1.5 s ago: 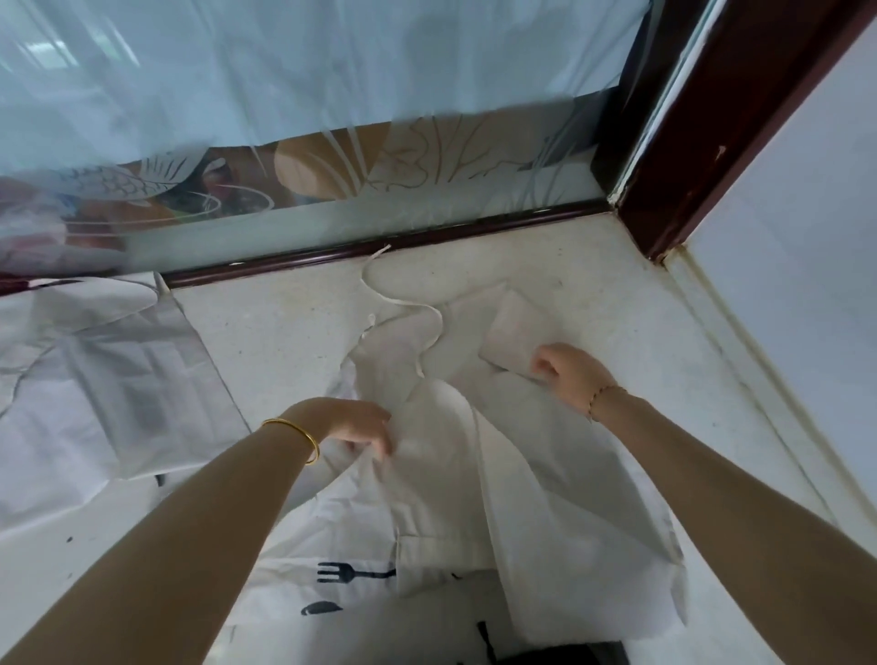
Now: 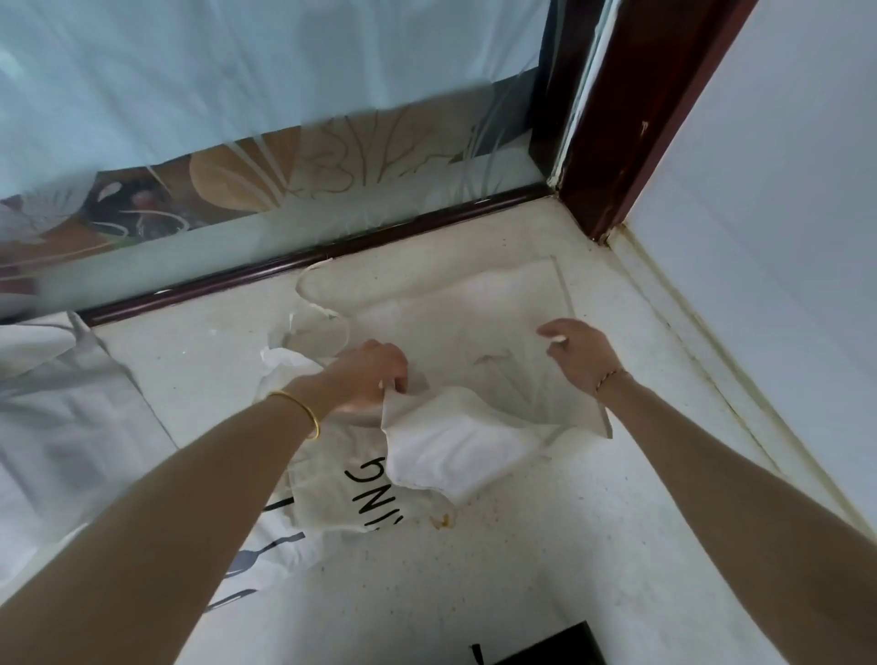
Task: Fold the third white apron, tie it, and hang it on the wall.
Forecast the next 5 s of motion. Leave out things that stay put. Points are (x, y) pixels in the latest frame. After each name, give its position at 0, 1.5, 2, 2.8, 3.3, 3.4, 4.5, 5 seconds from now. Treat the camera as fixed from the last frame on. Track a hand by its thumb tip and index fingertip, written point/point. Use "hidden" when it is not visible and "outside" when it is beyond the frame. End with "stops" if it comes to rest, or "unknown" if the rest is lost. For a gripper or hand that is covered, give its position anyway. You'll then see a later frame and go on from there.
white apron with black utensil print: (432, 425) (479, 455) (493, 436) (463, 436) (455, 429) (454, 429) (462, 449) (458, 448)
left hand: (392, 394)/(402, 386) (444, 402)/(451, 364) (455, 401)/(474, 349) (373, 323)/(373, 314) (375, 290)/(375, 276) (369, 291)/(370, 274) (325, 283)/(331, 280) (294, 298)/(289, 279)
right hand: (556, 341)/(540, 330) (561, 397)/(583, 413) (554, 334)/(558, 281) (404, 363)/(402, 312) (404, 368)/(412, 330) (405, 368)/(409, 332) (421, 396)/(411, 327) (410, 354)/(422, 325)

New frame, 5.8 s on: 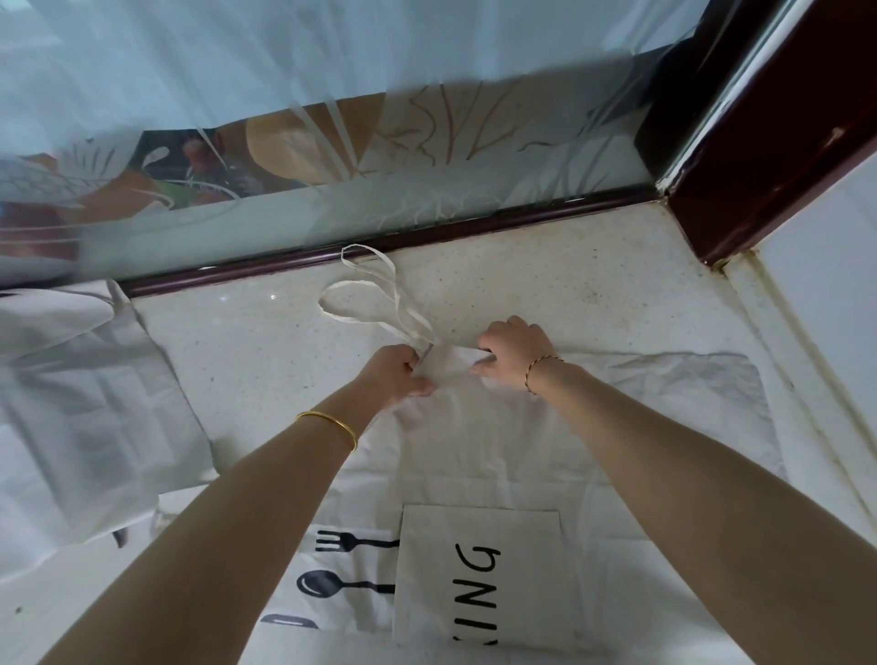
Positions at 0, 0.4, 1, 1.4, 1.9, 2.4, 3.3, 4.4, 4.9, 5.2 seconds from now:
white apron with black utensil print: (514, 494) (505, 441) (501, 451) (458, 458) (439, 462) (438, 475) (461, 463) (467, 455) (472, 458) (495, 453)
left hand: (430, 387)/(415, 380) (368, 390)/(356, 366) (180, 478)/(181, 433) (85, 472)/(81, 444) outside (196, 419)/(237, 387) (234, 454)/(272, 415) (199, 452)/(213, 439) (345, 499)/(375, 441) (393, 570)/(423, 469)
right hand: (473, 360)/(499, 360) (440, 374)/(431, 353) (393, 468)/(402, 415) (310, 529)/(314, 469) (317, 550)/(314, 438) (337, 453)/(351, 426) (312, 459)/(278, 469) (403, 469)/(403, 454) (448, 467)/(451, 461) (559, 561)/(549, 493)

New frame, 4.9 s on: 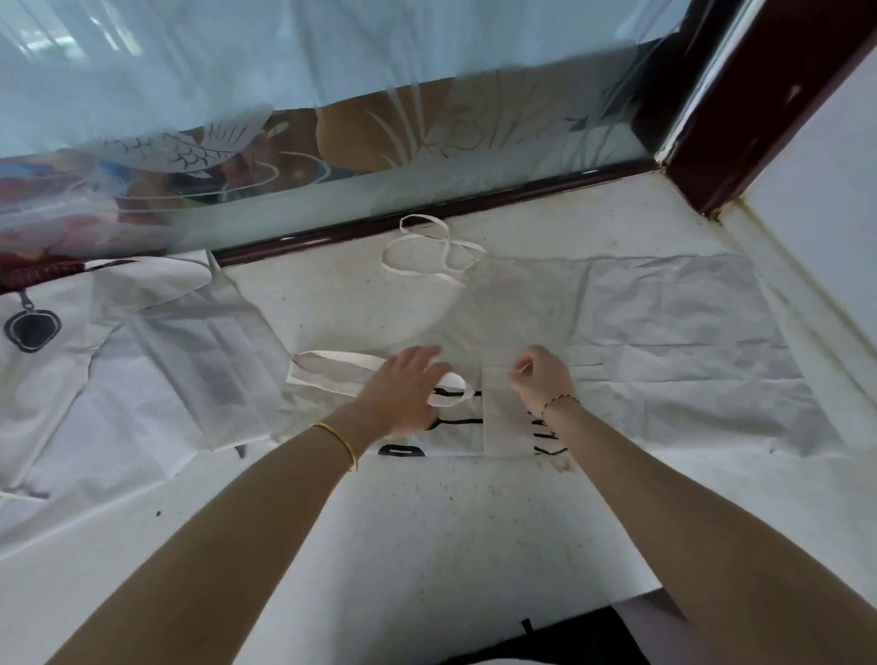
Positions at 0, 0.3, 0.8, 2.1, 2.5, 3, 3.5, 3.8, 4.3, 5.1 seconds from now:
white apron with black utensil print: (534, 359) (550, 360) (565, 357) (538, 337) (541, 336) (557, 337) (558, 357) (553, 360) (545, 352) (643, 347)
left hand: (432, 401)/(451, 355) (474, 463)/(490, 381) (458, 418)/(487, 374) (462, 302)/(459, 302) (467, 289)/(462, 282) (563, 325)/(550, 293) (519, 341)/(512, 330) (347, 362)/(311, 357) (326, 330)/(314, 342) (594, 317)/(600, 294)
right hand: (513, 374)/(515, 368) (614, 439)/(597, 393) (659, 434)/(626, 378) (632, 295)/(643, 303) (638, 301)/(642, 292) (636, 328)/(641, 310) (569, 339)/(555, 313) (465, 373)/(464, 348) (438, 395)/(459, 332) (632, 301)/(586, 317)

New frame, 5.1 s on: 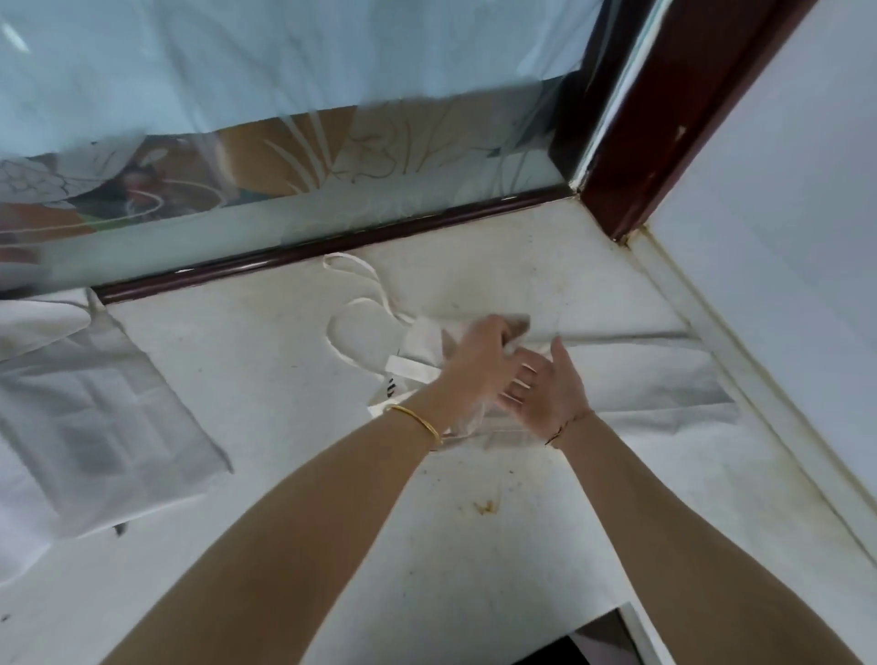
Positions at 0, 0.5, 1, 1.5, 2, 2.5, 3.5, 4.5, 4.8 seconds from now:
white apron with black utensil print: (562, 384) (557, 393) (551, 388) (564, 400) (558, 399) (554, 405) (577, 414) (550, 413) (498, 414)
left hand: (513, 356)/(519, 331) (442, 341)/(451, 325) (439, 436)/(428, 428) (440, 416)/(447, 411) (380, 418)/(370, 396) (437, 367)/(433, 355) (520, 391)/(515, 374) (493, 377)/(491, 368) (465, 351)/(476, 362)
right hand: (551, 337)/(507, 353) (540, 378)/(549, 374) (555, 357)/(549, 342) (513, 418)/(521, 404) (554, 438)/(539, 390) (547, 397)/(547, 385) (614, 396)/(627, 424) (594, 403)/(621, 422) (624, 412)/(637, 391)

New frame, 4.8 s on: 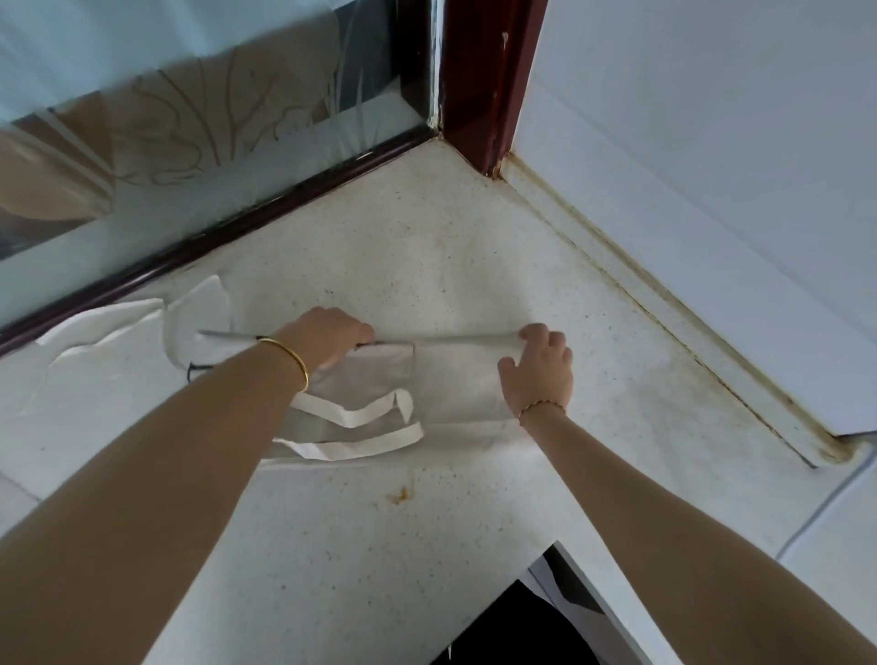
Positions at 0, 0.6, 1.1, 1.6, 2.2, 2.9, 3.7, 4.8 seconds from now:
white apron with black utensil print: (391, 398) (369, 415) (355, 428) (347, 434) (349, 438) (331, 426) (326, 416) (322, 405)
left hand: (341, 341)/(359, 348) (413, 396)/(399, 367) (415, 469)/(400, 450) (463, 559)/(427, 504) (428, 539)/(423, 533) (360, 532)/(359, 544) (394, 557)/(367, 521) (347, 509)/(336, 490)
right hand: (514, 358)/(524, 332) (485, 396)/(506, 412) (454, 465)/(458, 436) (455, 456)/(458, 448) (464, 537)/(443, 497) (428, 462)/(444, 459) (447, 507)/(438, 466) (415, 446)/(411, 422)

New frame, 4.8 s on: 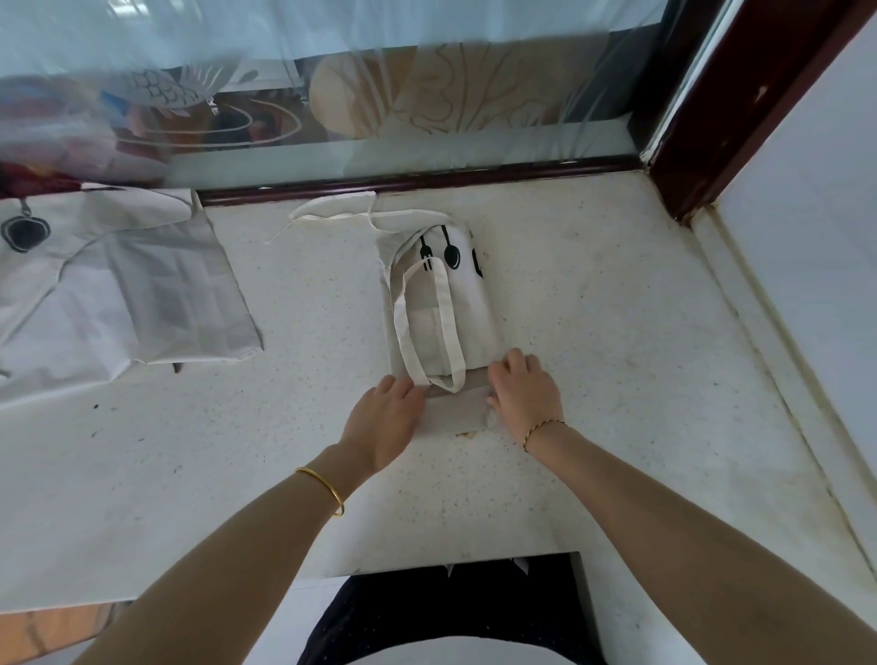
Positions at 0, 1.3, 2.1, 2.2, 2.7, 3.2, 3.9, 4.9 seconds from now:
white apron with black utensil print: (441, 329) (442, 314) (435, 312) (435, 312) (433, 311) (432, 311) (435, 328) (434, 331)
left hand: (419, 415)/(418, 398) (410, 372)/(403, 369) (413, 372)/(408, 371) (412, 370)/(409, 369) (411, 354)/(407, 355) (427, 402)/(423, 362) (407, 362)/(396, 361) (410, 358)/(387, 353)
right hand: (493, 404)/(500, 383) (492, 368)/(502, 367) (493, 362)/(503, 368) (494, 359)/(505, 365) (486, 353)/(496, 358) (489, 376)/(485, 359) (472, 356)/(481, 350) (474, 352)/(485, 345)

